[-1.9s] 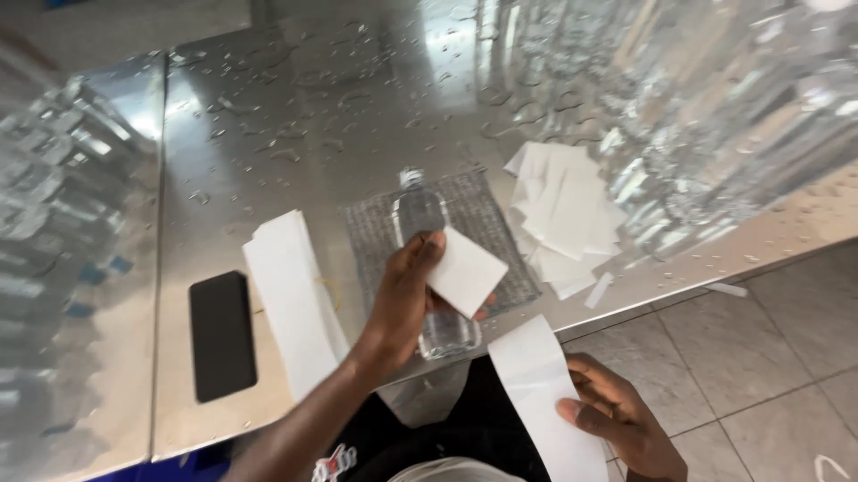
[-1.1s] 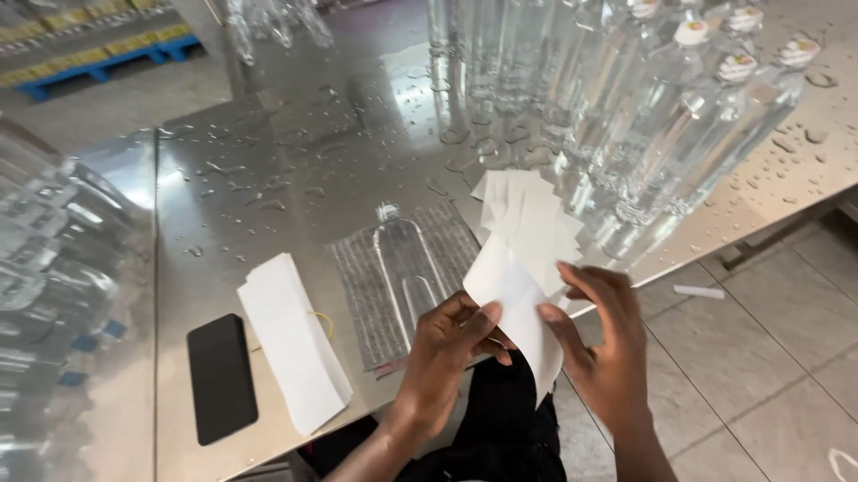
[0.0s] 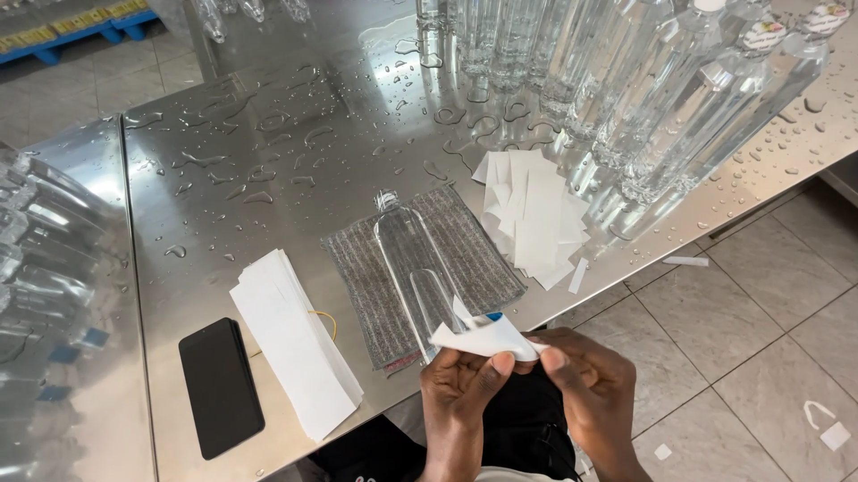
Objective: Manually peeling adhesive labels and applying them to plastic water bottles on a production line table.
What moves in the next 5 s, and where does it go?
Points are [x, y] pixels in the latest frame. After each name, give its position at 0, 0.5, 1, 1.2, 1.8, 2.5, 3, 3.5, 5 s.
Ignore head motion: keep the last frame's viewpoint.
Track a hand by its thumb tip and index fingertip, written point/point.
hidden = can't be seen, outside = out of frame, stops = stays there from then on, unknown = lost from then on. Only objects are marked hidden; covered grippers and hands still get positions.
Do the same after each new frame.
white and blue printed adhesive label: [483, 337] [463, 324] [451, 321] [441, 321] [452, 304] [453, 299] [459, 309] [442, 318] [443, 424]
white label backing sheet: hidden [551, 297] [541, 310] [536, 291] [551, 293] [501, 287] [508, 287] [539, 267] [538, 210]
left hand: [510, 355]/[511, 341] [422, 362]/[439, 353] [409, 354]/[444, 309] [390, 355]/[428, 311] [427, 337]/[441, 326] [452, 324]/[473, 325] [451, 328]/[465, 327] [410, 332]/[421, 326] [410, 389]/[430, 355]
right hand: [544, 357]/[527, 344] [584, 304]/[564, 309] [516, 360]/[518, 323] [527, 328]/[547, 367] [562, 313]/[550, 294] [507, 349]/[512, 314] [516, 334]/[512, 319] [558, 299]/[560, 290] [457, 358]/[430, 272]

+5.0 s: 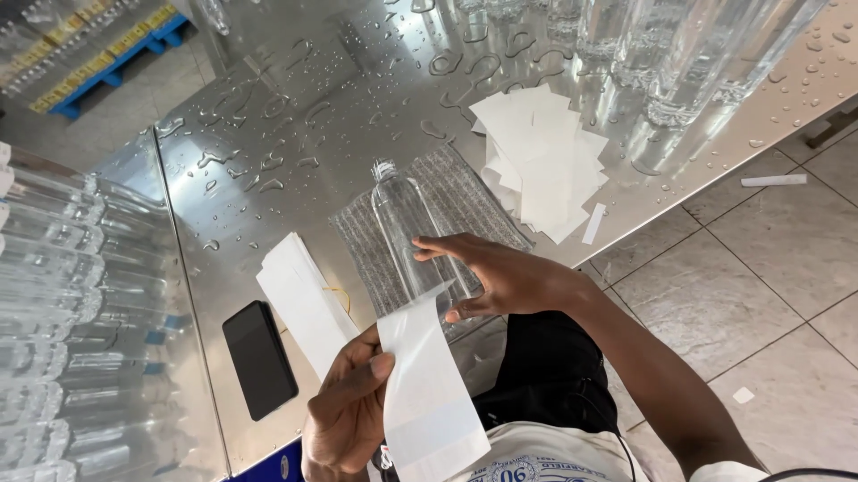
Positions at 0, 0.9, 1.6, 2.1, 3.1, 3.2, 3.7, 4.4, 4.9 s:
clear plastic water bottle: [416, 241] [416, 241] [416, 241] [416, 241] [416, 241] [416, 241] [416, 241] [403, 240] [427, 208]
white and blue printed adhesive label: [426, 388] [402, 284] [420, 345] [448, 281] [422, 206] [423, 205] [428, 210] [403, 217] [436, 227]
left hand: [387, 358]/[415, 323] [448, 313]/[450, 280] [424, 353]/[391, 282] [330, 303]/[367, 277] [370, 225]/[371, 239] [372, 225]/[369, 240] [378, 224]/[377, 244] [342, 221]/[338, 203] [363, 307]/[305, 276]
right hand: [449, 323]/[416, 240] [461, 355]/[451, 259] [436, 329]/[418, 232] [456, 336]/[451, 241] [435, 190]/[455, 183] [437, 191]/[459, 181] [437, 195]/[460, 190] [436, 195]/[457, 186] [459, 219]/[458, 161]

